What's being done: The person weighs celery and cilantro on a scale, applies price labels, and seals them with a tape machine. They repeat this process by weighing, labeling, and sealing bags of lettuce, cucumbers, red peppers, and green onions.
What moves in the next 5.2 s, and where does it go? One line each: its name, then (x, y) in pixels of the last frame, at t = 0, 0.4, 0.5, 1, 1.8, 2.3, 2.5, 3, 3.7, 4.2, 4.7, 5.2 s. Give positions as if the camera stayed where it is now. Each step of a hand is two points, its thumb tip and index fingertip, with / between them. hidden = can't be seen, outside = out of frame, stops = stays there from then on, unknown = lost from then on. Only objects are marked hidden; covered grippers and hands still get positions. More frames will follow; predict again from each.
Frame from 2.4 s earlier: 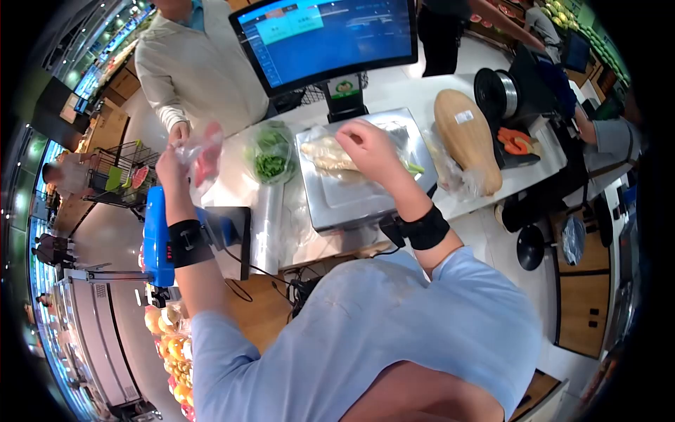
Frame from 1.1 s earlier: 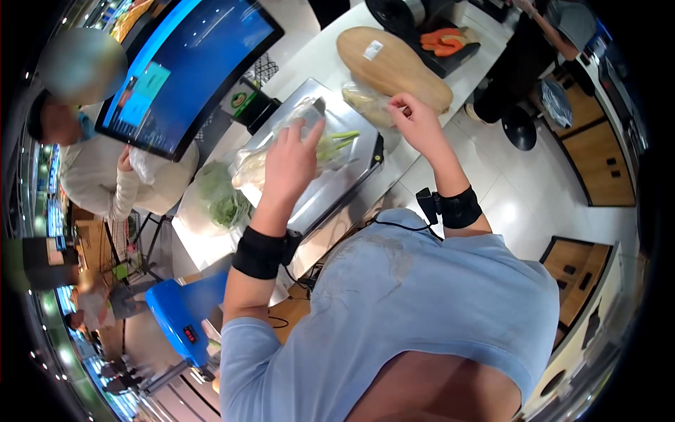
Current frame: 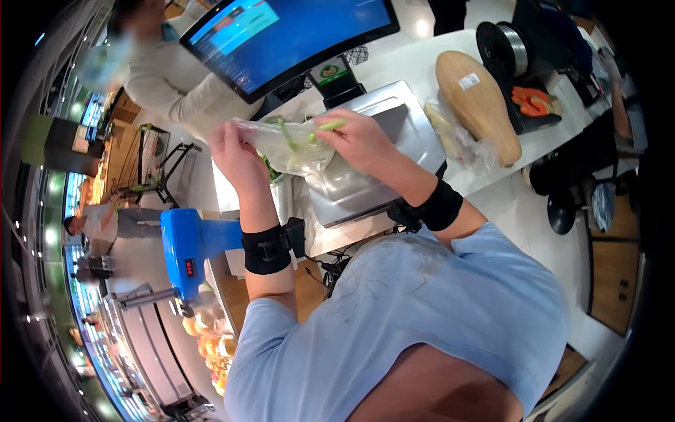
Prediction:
clear bag of pale vegetables with green stalks: (295, 146) (269, 194) (265, 204) (237, 197) (219, 213) (185, 218) (186, 246) (259, 274) (269, 252) (296, 264) (292, 258) (283, 262)
left hand: (230, 122)/(234, 122) (193, 153)/(203, 158) (178, 164)/(190, 177) (153, 179)/(165, 193) (149, 211)/(152, 211) (91, 244)/(95, 249) (83, 272)/(91, 285) (128, 285)/(139, 284) (232, 328)/(233, 315) (225, 298)/(215, 285) (240, 271)/(222, 245) (229, 288)/(227, 293)
right hand: (321, 132)/(320, 126) (405, 115)/(402, 110) (450, 133)/(448, 130) (445, 180)/(447, 173) (323, 216)/(320, 199) (242, 251)/(238, 216) (236, 257)/(224, 230) (220, 272)/(190, 248) (203, 254)/(214, 279) (214, 282)/(227, 292) (218, 250)/(217, 264) (226, 297)/(227, 280)

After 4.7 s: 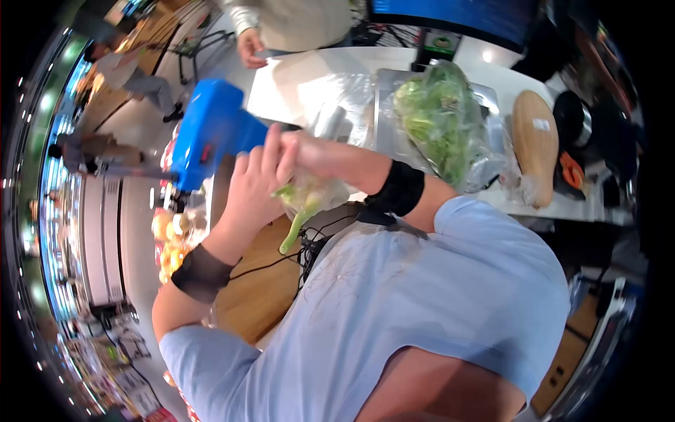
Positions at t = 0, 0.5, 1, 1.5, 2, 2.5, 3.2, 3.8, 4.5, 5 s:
clear bag of pale vegetables with green stalks: (311, 193) (295, 193) (244, 241) (211, 222) (202, 213) (201, 219) (274, 73) outside outside hidden
left hand: (289, 175)/(293, 134) (264, 192)/(255, 197) (222, 214)/(225, 228) (181, 204)/(181, 211) (166, 194)/(163, 197) (164, 192)/(165, 189) (226, 47)/(223, 58) (241, 1)/outside outside (418, 120)/(428, 84)
right hand: (272, 140)/(261, 156) (259, 201)/(257, 183) (220, 226)/(222, 237) (193, 213)/(205, 210) (180, 208)/(193, 188) (187, 214)/(198, 197) (425, 156)/(422, 141) (508, 162)/(512, 160) (559, 190)/(565, 183) (547, 198)/(551, 194)

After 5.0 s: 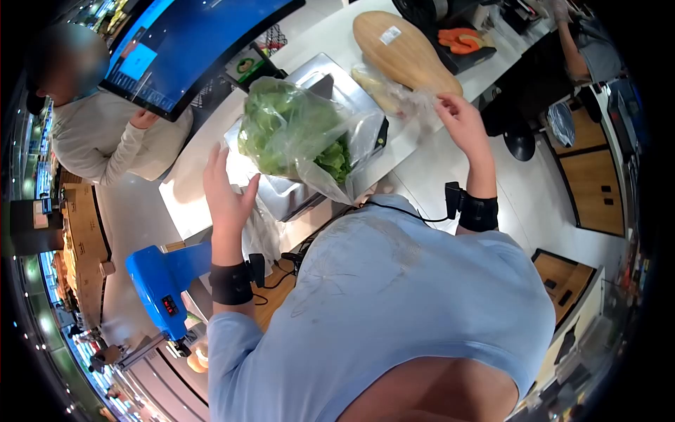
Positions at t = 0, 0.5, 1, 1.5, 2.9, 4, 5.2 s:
clear bag of green lettuce: (295, 132) (295, 128) (250, 144) (220, 161) (148, 201) (255, 350) (276, 328)
left hand: (253, 173)/(228, 146) (311, 157)/(307, 130) (162, 121)/(190, 99) (118, 156)/(137, 141) (87, 230)/(83, 219) (203, 376)/(198, 368) (231, 355)/(232, 364)
right hand: (437, 104)/(441, 94) (375, 126)/(382, 123) (187, 84)/(186, 97) (268, 42)/(271, 47) (246, 158)/(238, 148) (223, 362)/(221, 368) (235, 365)/(243, 366)

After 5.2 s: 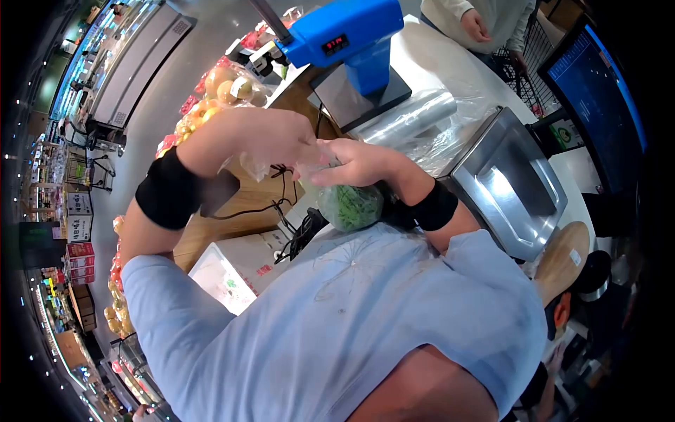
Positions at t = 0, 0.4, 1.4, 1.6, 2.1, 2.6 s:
clear bag of green lettuce: (348, 196) (369, 186) (298, 115) (295, 106) (290, 102) (349, 130)
left hand: (321, 153)/(294, 150) (351, 179)/(358, 130) (272, 61)/(261, 62) (267, 52)/(260, 49) (260, 49)/(255, 56) (334, 49)/(323, 53)
right hand: (313, 164)/(298, 170) (337, 141)/(327, 151) (279, 84)/(284, 84) (274, 76)/(279, 74) (270, 71)/(270, 73) (335, 92)/(340, 79)

